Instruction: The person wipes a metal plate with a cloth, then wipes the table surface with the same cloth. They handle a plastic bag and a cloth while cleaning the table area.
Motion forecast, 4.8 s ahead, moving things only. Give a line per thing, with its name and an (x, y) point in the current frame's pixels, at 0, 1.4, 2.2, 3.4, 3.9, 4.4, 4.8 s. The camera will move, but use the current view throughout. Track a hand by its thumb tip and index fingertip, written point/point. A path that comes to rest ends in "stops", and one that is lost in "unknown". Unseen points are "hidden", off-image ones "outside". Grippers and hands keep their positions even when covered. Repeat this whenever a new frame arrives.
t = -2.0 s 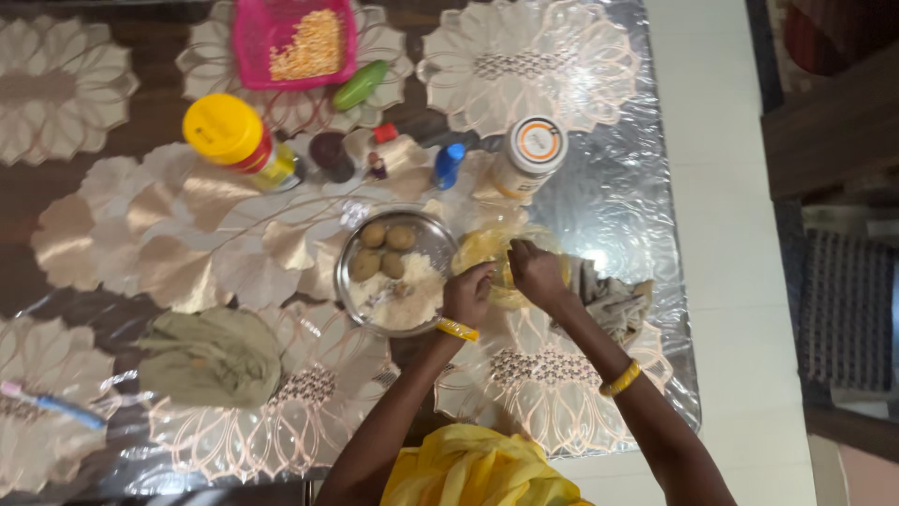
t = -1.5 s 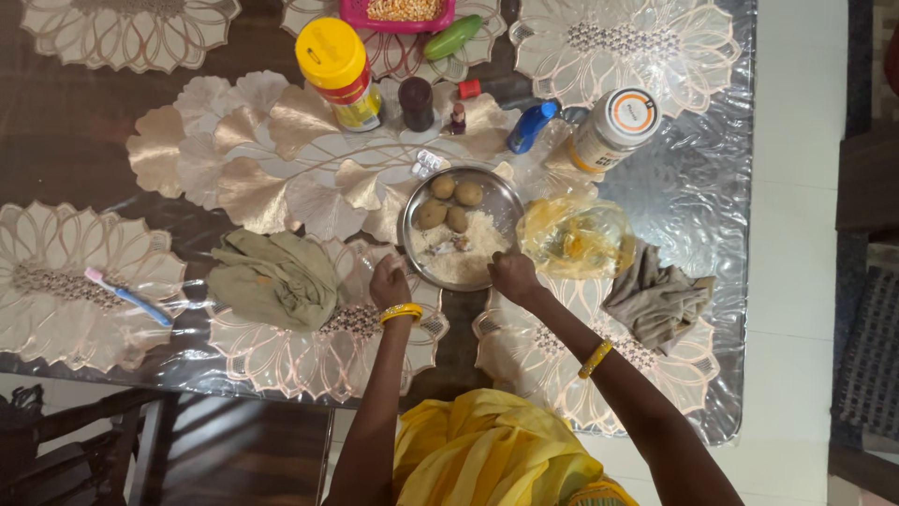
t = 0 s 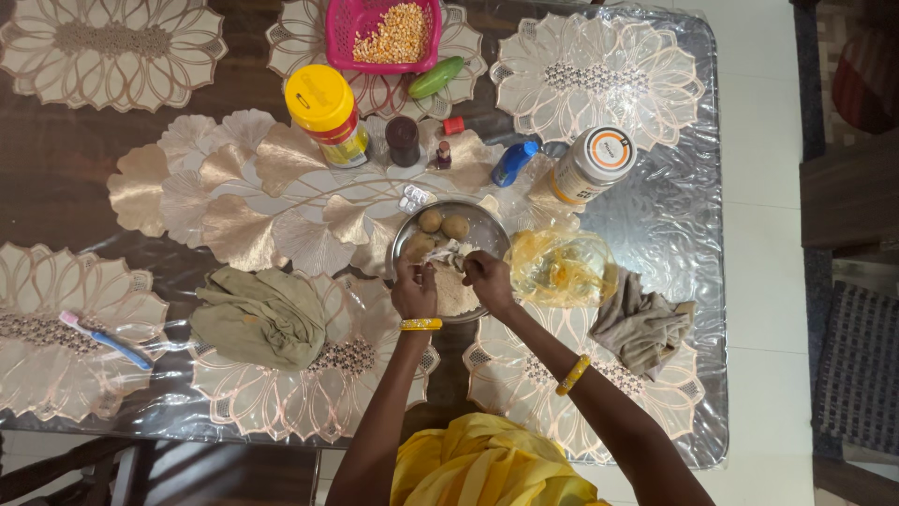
small crumpled foil wrapper: (447, 254) (471, 270) (479, 274) (484, 277) (492, 284) stops
left hand: (428, 266)/(410, 251) (462, 272)/(469, 277) (475, 277)/(481, 270) (481, 281)/(487, 271) (478, 281)/(487, 273) (492, 281)/(491, 273) (487, 282)/(491, 273)
right hand: (468, 263)/(464, 261) (489, 282)/(488, 260) (488, 288)/(493, 268) (494, 284)/(493, 266) (499, 280)/(498, 276) (503, 285)/(500, 280) (495, 290)/(497, 283)

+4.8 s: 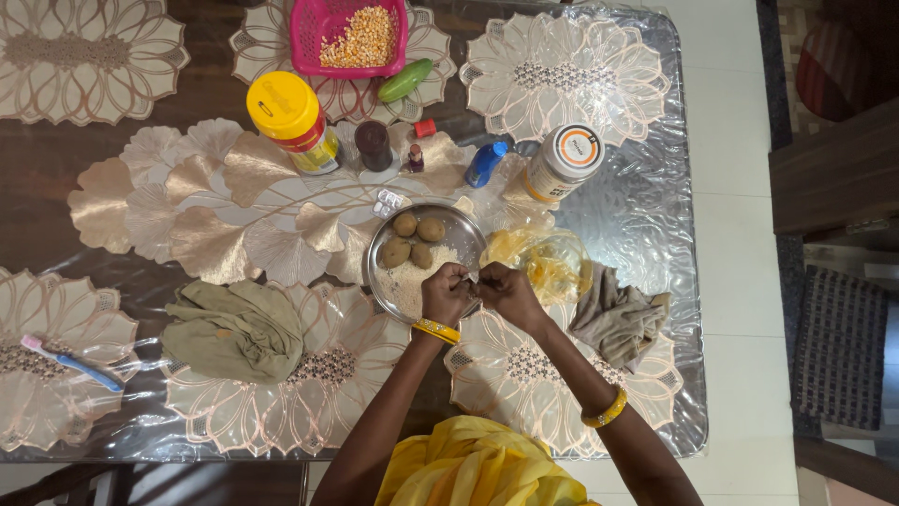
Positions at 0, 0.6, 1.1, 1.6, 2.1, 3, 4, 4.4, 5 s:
brown potato: (395, 252) (395, 252) (395, 252) (395, 252) (395, 252) (390, 244) (354, 218) stops
brown potato: (421, 254) (421, 254) (421, 254) (421, 254) (421, 254) (421, 254) (427, 245) (455, 196) (462, 196)
small crumpled foil wrapper: (472, 278) (475, 287) (476, 284) (472, 286) (358, 258) (338, 249) stops
left hand: (465, 281)/(469, 272) (473, 285)/(476, 277) (470, 284)/(476, 278) (470, 286)/(470, 280) (351, 261)/(353, 256) (408, 271)/(399, 240) (404, 234)/(410, 211) (415, 240)/(416, 228) (386, 199)/(383, 178)
right hand: (474, 289)/(475, 281) (479, 289)/(485, 290) (482, 288)/(481, 283) (475, 288)/(477, 285) (447, 250)/(449, 244) (478, 222)/(485, 221) (427, 246)/(426, 235) (444, 215)/(441, 206) (465, 247)/(470, 237)

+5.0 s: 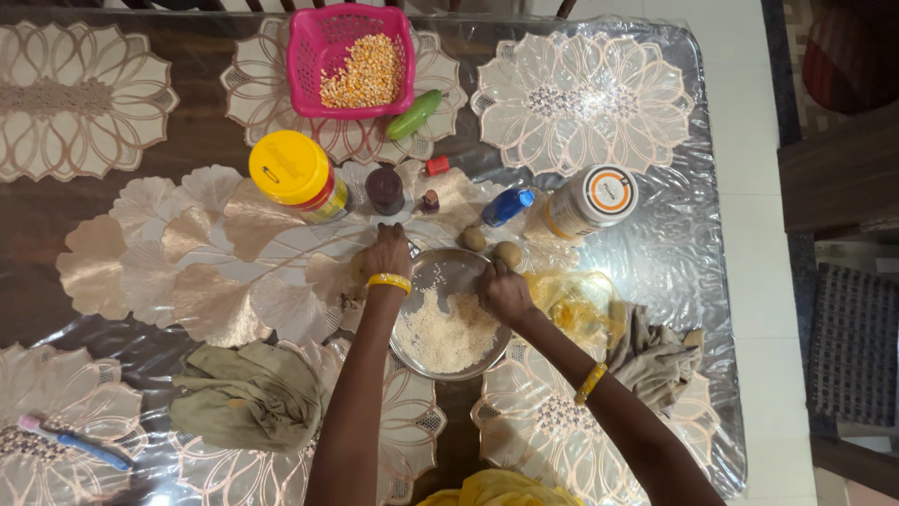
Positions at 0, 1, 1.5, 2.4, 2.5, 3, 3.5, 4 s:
round steel plate: (449, 313) (475, 329) (532, 334) (634, 282) (669, 280) (660, 297) (631, 293) (586, 290)
yellow plastic bag: (573, 312) (573, 312) (573, 312) (573, 312) (573, 312) (573, 317) (562, 355) (566, 367)
heap of white rice: (447, 333) (474, 358) (532, 366) (619, 313) (651, 304) (644, 317) (616, 317) (580, 321)
left hand: (399, 239)/(395, 217) (410, 328)/(407, 313) (452, 330)/(447, 312) (522, 301)/(514, 284) (549, 306)/(513, 283) (553, 325)/(541, 290) (534, 340)/(537, 339) (532, 360)/(533, 347)
right hand: (486, 284)/(490, 274) (522, 280)/(522, 296) (617, 327)/(596, 345) (691, 320)/(668, 318) (712, 322)/(699, 324) (700, 336)/(686, 335) (678, 321)/(667, 315) (638, 298)/(628, 293)

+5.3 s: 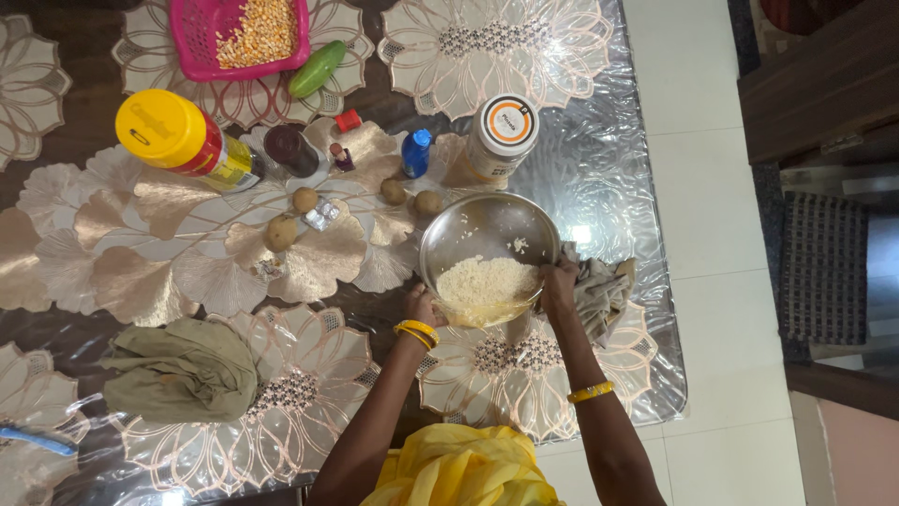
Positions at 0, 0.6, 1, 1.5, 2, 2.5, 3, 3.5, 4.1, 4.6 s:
round steel plate: (490, 253) (495, 261) (499, 265) (499, 271) (504, 262) (514, 232) (468, 255) (460, 266) (461, 276) (474, 288)
yellow plastic bag: (485, 309) (485, 304) (489, 299) (489, 296) (488, 299) (503, 341) stops
left hand: (433, 286)/(433, 279) (433, 285)/(432, 276) (433, 285)/(433, 265) (435, 294)/(439, 286) (437, 289)/(433, 267) (439, 271)/(421, 248) (405, 263)/(413, 261) (392, 275)/(408, 282) (389, 282)/(403, 294) (402, 285)/(413, 293)
right hand: (542, 269)/(538, 250) (546, 271)/(548, 245) (554, 258)/(551, 254) (556, 258)/(549, 262) (565, 247)/(556, 252) (562, 261)/(568, 248) (539, 269)/(548, 246) (431, 335)/(443, 290) (449, 309)/(466, 261) (413, 306)/(416, 259)

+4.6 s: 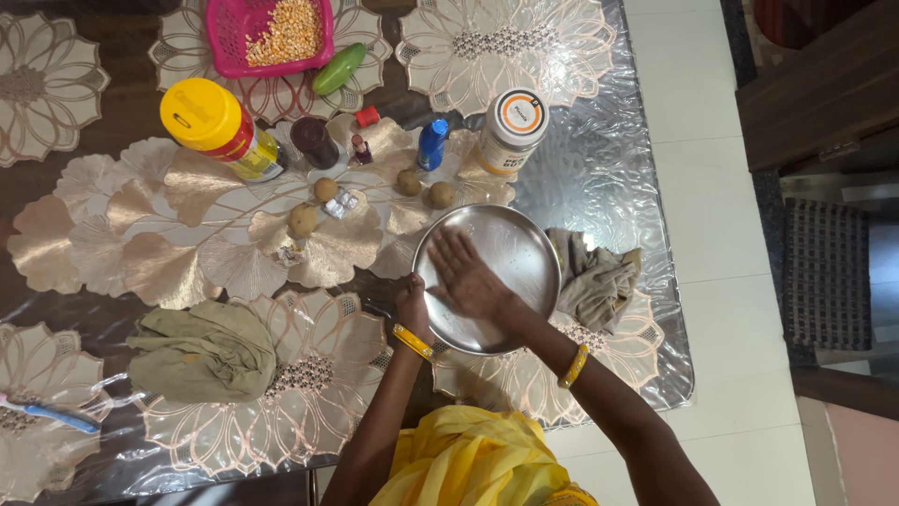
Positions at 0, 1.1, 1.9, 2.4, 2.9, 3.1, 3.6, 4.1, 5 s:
round steel plate: (486, 278) (469, 254) (454, 241) (453, 230) (461, 234) (456, 234) (480, 221) (519, 211) (541, 210)
yellow plastic bag: (538, 263) (538, 263) (538, 263) (538, 263) (538, 263) (538, 263) (538, 263) (503, 275) (495, 260)
left hand: (415, 274)/(426, 283) (398, 258)/(416, 269) (385, 249)/(401, 255) (384, 244)/(394, 242) (392, 247)/(402, 247) (388, 244)/(400, 246) (410, 223)/(418, 242) (452, 261)/(433, 244) (438, 264)/(438, 256)
right hand: (429, 289)/(433, 244) (461, 268)/(481, 233) (473, 264)/(485, 240) (426, 313)/(423, 285) (445, 280)/(449, 263) (464, 268)/(460, 253) (549, 216)/(541, 214) (580, 230)/(578, 222) (608, 244)/(610, 235)

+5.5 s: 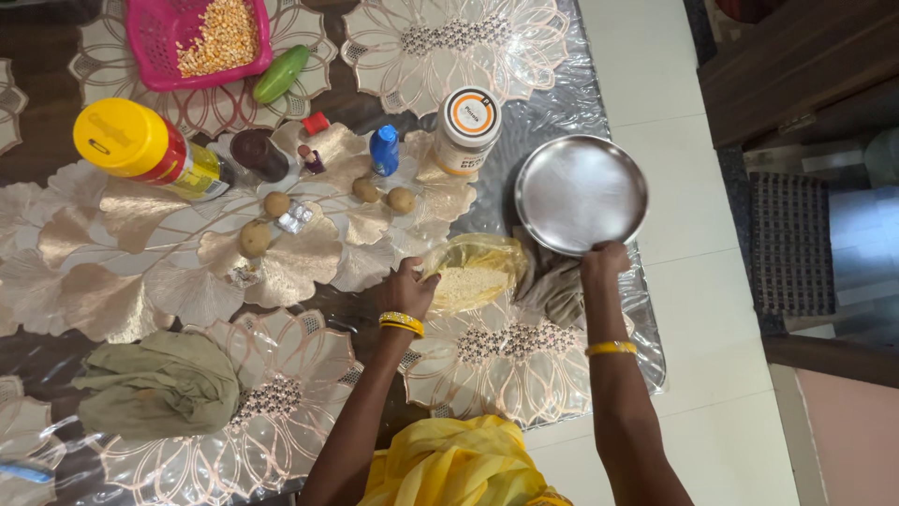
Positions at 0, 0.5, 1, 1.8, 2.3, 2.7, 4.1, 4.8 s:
round steel plate: (582, 195) (549, 175) stops
yellow plastic bag: (473, 273) (479, 264) (479, 274) (471, 271) (461, 271) (475, 270) (471, 254) (468, 266)
grey-brown crumpled cloth: (556, 288) (556, 288) (556, 288) (556, 288) (556, 288) (565, 291) (574, 281) (571, 302)
left hand: (438, 276)/(420, 261) (439, 290)/(422, 267) (435, 296)/(421, 270) (431, 282)/(414, 264) (493, 291)/(487, 262) (487, 302)/(486, 278) (464, 350)/(450, 331) (438, 283)/(433, 289)
right hand: (604, 245)/(606, 242) (566, 237)/(567, 237) (519, 272)/(516, 276) (518, 263)/(520, 272) (506, 256)/(513, 259) (545, 297)/(587, 265) (575, 286)/(588, 280) (490, 254)/(504, 235)

